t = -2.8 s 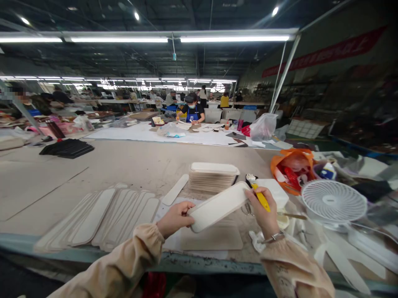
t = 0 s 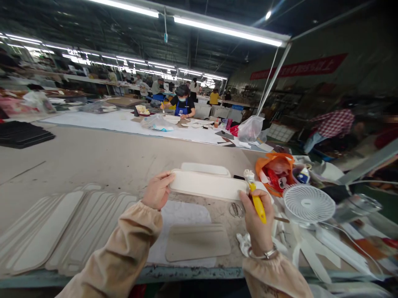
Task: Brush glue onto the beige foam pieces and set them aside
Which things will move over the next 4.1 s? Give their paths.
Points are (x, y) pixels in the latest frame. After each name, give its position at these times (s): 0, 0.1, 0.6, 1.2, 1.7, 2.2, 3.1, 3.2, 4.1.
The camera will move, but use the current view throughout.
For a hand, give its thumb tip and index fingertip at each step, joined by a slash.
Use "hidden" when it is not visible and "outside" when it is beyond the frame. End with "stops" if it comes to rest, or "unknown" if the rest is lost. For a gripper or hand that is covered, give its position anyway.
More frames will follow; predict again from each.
yellow-handled glue brush: (257, 201) (257, 201) (256, 201) (290, 201) (319, 201) (323, 210) (335, 216) (334, 216) (323, 213)
layered beige foam piece: (207, 185) (208, 185) (204, 184) (220, 203) (257, 248) (259, 259) (260, 255) (259, 256) (252, 258)
left hand: (178, 176)/(180, 172) (179, 175)/(180, 173) (174, 172)/(175, 171) (185, 215)/(184, 210) unknown
right hand: (243, 195)/(253, 196) (243, 194)/(252, 195) (242, 194)/(252, 195) (271, 190)/(281, 194) (291, 191)/(307, 193) (292, 193)/(306, 198) (301, 201)/(316, 204) (300, 201)/(315, 204) (294, 201)/(307, 204)

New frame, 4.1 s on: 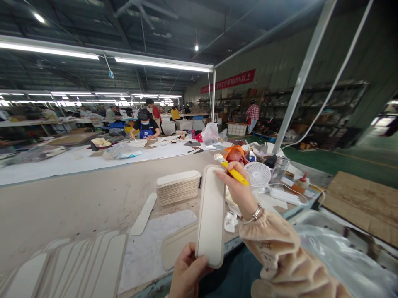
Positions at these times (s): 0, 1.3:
yellow-handled glue brush: (234, 172) (225, 173)
layered beige foam piece: (211, 216) (205, 211)
left hand: (207, 256)/(203, 254) (200, 248)/(197, 248)

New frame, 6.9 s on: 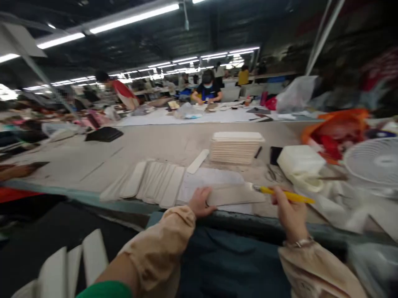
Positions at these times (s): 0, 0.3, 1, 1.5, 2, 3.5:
yellow-handled glue brush: (283, 195) (266, 192) (226, 189) (266, 187) (242, 193) (230, 196)
left hand: (216, 208)/(214, 188) (202, 190)/(204, 191) (207, 203)/(206, 208) stops
right hand: (271, 187)/(268, 188) (266, 186)/(259, 189) (225, 185)/(226, 198) (261, 182)/(261, 193) (239, 188)/(237, 194) (227, 193)/(224, 197)

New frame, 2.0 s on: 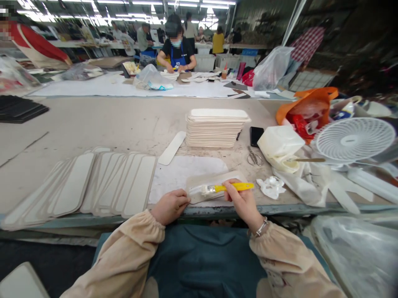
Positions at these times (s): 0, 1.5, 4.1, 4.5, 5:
yellow-handled glue brush: (229, 188) (215, 194) (241, 188) (215, 195) (230, 188)
right hand: (226, 184)/(223, 189) (213, 191)/(208, 195) (237, 186)/(234, 195) (214, 191)/(211, 197) (227, 184)/(226, 196)

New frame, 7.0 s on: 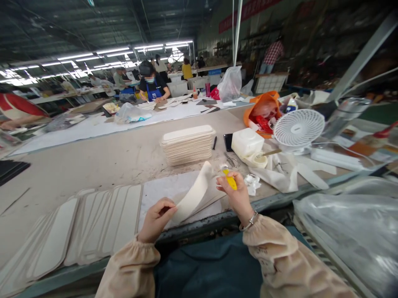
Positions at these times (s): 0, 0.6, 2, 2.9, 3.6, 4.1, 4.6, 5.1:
yellow-handled glue brush: (229, 178) (211, 191) (223, 192) (231, 182) (231, 182) (231, 182) (228, 183) (224, 184)
thin cream foam strip: (195, 195) (195, 184) (205, 184) (202, 192) (202, 194) (202, 195) (201, 197) (199, 198)
left hand: (175, 209)/(174, 210) (177, 208)/(177, 210) (183, 206)/(184, 211) (177, 205)/(176, 211) stops
right hand: (221, 180)/(229, 177) (200, 197)/(210, 189) (210, 190)/(220, 187) (220, 182)/(228, 180) unknown

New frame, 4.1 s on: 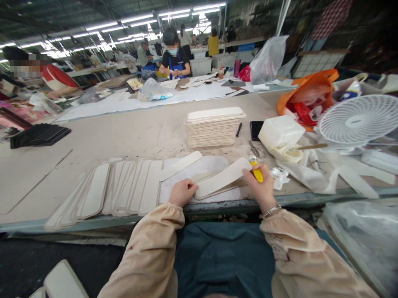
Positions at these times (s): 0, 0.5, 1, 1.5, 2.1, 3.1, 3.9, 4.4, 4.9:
yellow-handled glue brush: (257, 171) (252, 172) (248, 172) (252, 172) (251, 173) (251, 173) (249, 172) (250, 172) (247, 174)
right hand: (246, 171)/(252, 170) (243, 172)/(249, 171) (240, 173)/(245, 172) (243, 172)/(248, 171) (244, 175)/(246, 172) (244, 175)/(245, 172) (244, 175)/(245, 173) stops

